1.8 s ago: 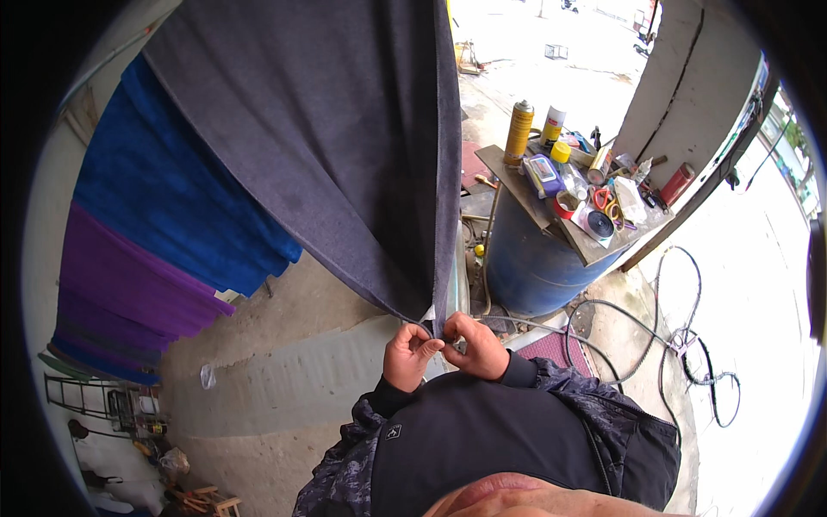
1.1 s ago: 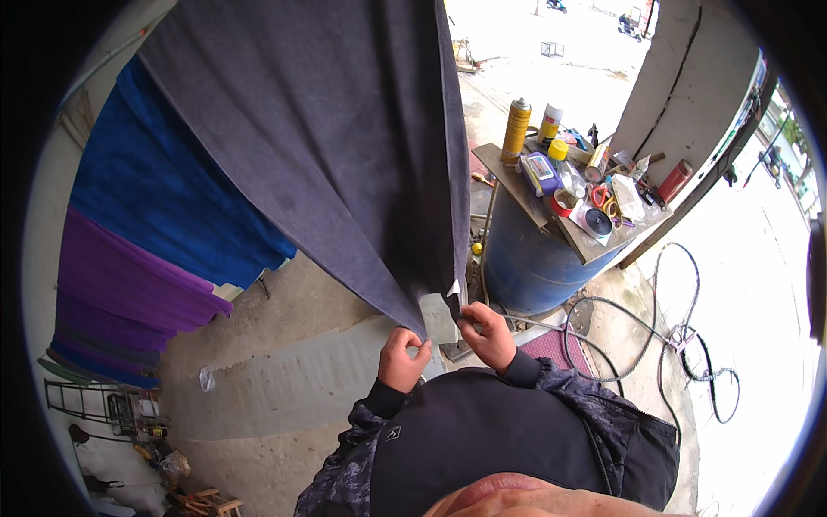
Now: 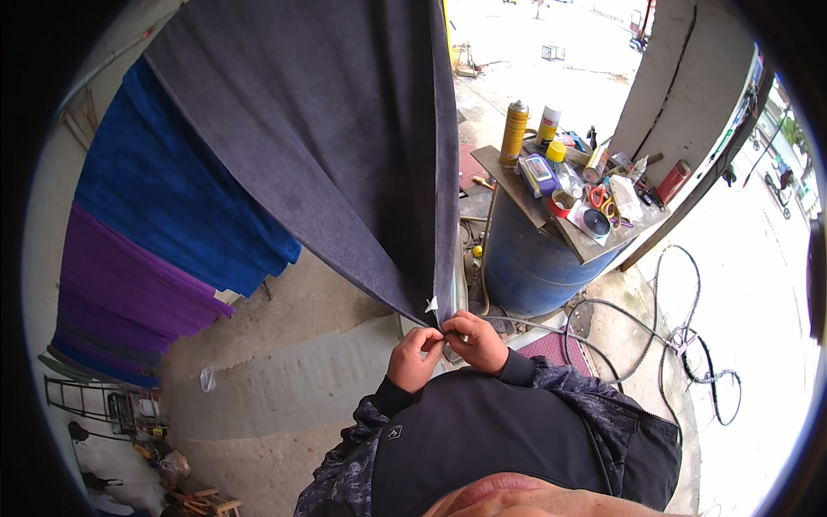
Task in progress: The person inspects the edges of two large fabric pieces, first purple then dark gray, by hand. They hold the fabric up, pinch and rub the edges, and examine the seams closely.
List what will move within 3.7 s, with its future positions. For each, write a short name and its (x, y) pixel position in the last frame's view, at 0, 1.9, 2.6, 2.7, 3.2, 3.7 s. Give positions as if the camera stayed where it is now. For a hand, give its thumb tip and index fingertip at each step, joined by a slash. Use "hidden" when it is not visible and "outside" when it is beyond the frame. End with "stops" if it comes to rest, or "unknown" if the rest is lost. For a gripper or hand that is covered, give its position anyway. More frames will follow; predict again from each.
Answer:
left hand: (442, 343)/(437, 337) (444, 338)/(442, 337) (439, 329)/(431, 323) (440, 321)/(426, 300) (446, 300)/(436, 288) (416, 298)/(405, 303)
right hand: (449, 337)/(444, 330) (443, 353)/(450, 340) (452, 355)/(450, 349) (452, 357)/(449, 351) (454, 362)/(437, 355) (453, 357)/(440, 351)

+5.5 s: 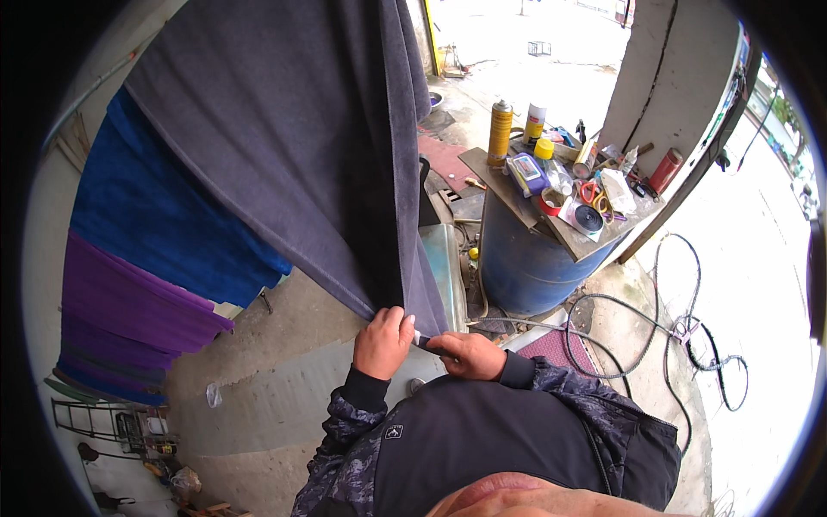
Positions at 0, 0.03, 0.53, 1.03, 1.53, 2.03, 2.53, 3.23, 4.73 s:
dark gray towel: (310, 133) (310, 133) (308, 131) (308, 134) (311, 134) (311, 134) (317, 137) (315, 137) (323, 154)
left hand: (411, 317)/(398, 323) (411, 317)/(398, 322) (408, 318)/(398, 324) (404, 314)/(394, 315) (406, 317)/(392, 309) (419, 330)/(430, 313) (444, 340)/(442, 326) (436, 336)/(430, 327) (437, 329)/(443, 323)
right hand: (447, 360)/(430, 344) (447, 359)/(431, 342) (448, 355)/(427, 340) (449, 350)/(441, 336) (452, 350)/(444, 342) (459, 345)/(451, 339) (467, 330)/(457, 321) (444, 351)/(446, 330) (443, 357)/(448, 342)

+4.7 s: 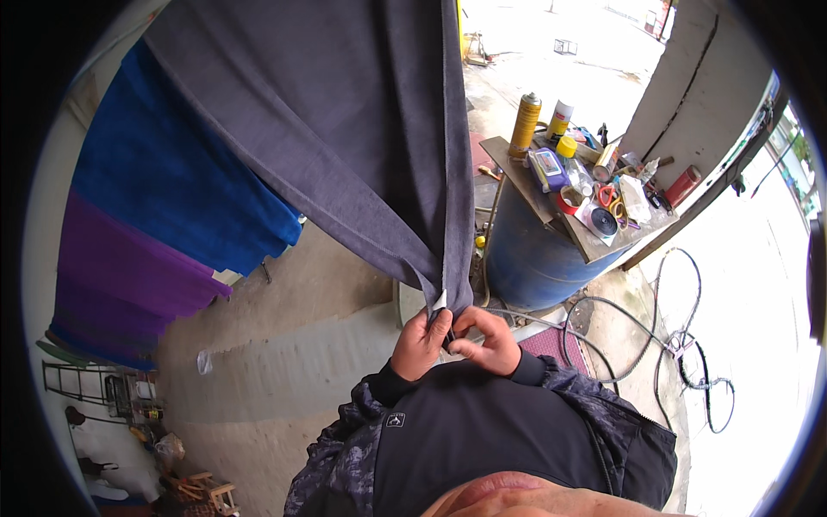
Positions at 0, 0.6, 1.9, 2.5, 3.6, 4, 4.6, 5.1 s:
dark gray towel: (349, 123) (352, 132) (357, 148) (355, 141) (343, 135) stops
left hand: (449, 316)/(454, 310) (465, 328)/(466, 314) (342, 299)/(351, 299) (381, 303)/(386, 298) (459, 338)/(444, 321) (460, 336)/(447, 323) (425, 313)/(419, 306) (432, 324)/(428, 313)
right hand: (452, 345)/(459, 330) (464, 307)/(468, 300) (488, 293)/(487, 291) (473, 300)/(469, 302) (452, 351)/(447, 342) (449, 356)/(449, 346) (446, 360)/(452, 352) (456, 330)/(462, 324)

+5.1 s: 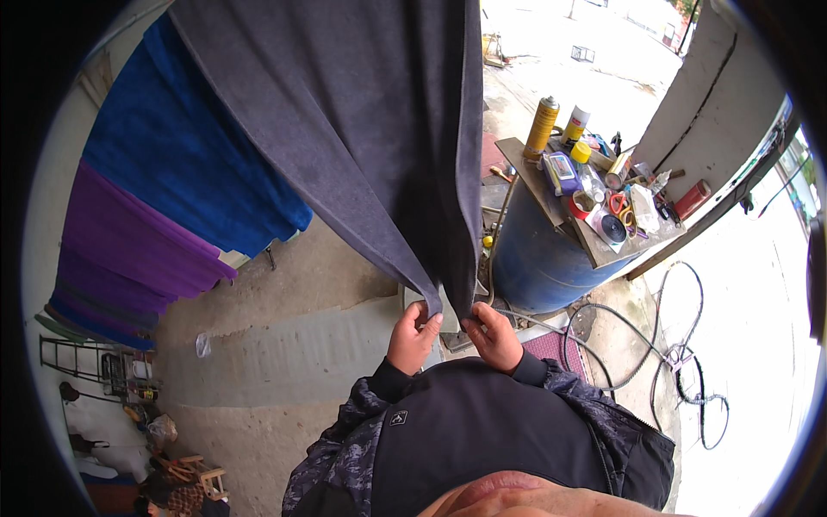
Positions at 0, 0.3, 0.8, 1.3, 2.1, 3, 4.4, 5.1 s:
left hand: (440, 318)/(437, 306) (451, 330)/(450, 308) (454, 328)/(454, 302) (450, 323)/(450, 301) (454, 326)/(449, 299) (457, 326)/(451, 324) (465, 340)/(462, 336) (470, 349)/(466, 352)
right hand: (464, 325)/(470, 319) (467, 326)/(467, 317) (466, 326)/(466, 318) (466, 324)/(462, 314) (465, 323)/(465, 317) (459, 325)/(466, 323) (461, 337)/(464, 342) (464, 314)/(455, 313)

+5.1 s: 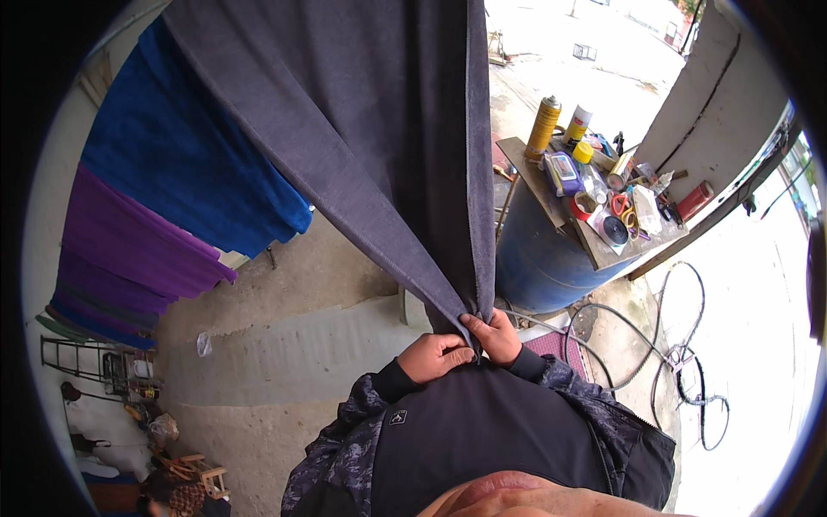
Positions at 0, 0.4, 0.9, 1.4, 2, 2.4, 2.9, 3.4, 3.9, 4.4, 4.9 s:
left hand: (470, 353)/(466, 355) (436, 318)/(431, 297) (444, 334)/(449, 314) (406, 318)/(440, 300) (419, 306)/(426, 300) (414, 304)/(421, 300) (419, 305)/(426, 309) (442, 319)/(445, 316) (452, 331)/(455, 330) (445, 331)/(449, 325) (419, 313)/(424, 300)
right hand: (464, 317)/(455, 316) (460, 324)/(452, 329) (455, 336)/(443, 339) (459, 332)/(444, 339) (461, 330)/(446, 338) (461, 327)/(448, 338) (459, 322)/(453, 340) (461, 318)/(456, 317) (475, 310)/(470, 304) (472, 317)/(463, 318) (454, 367)/(449, 367)

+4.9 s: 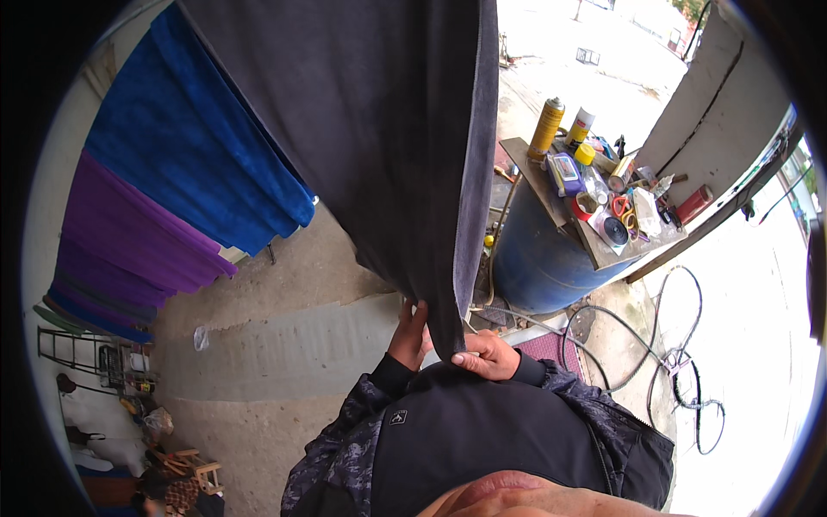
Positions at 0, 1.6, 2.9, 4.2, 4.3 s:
left hand: (421, 308)/(425, 295) (409, 298)/(421, 294) (371, 295)/(391, 283) (337, 299)/(319, 281) (342, 298)/(330, 282)
right hand: (457, 360)/(451, 360) (471, 315)/(455, 317) (473, 347)/(460, 332) (469, 309)/(473, 283) (469, 311)/(472, 283)

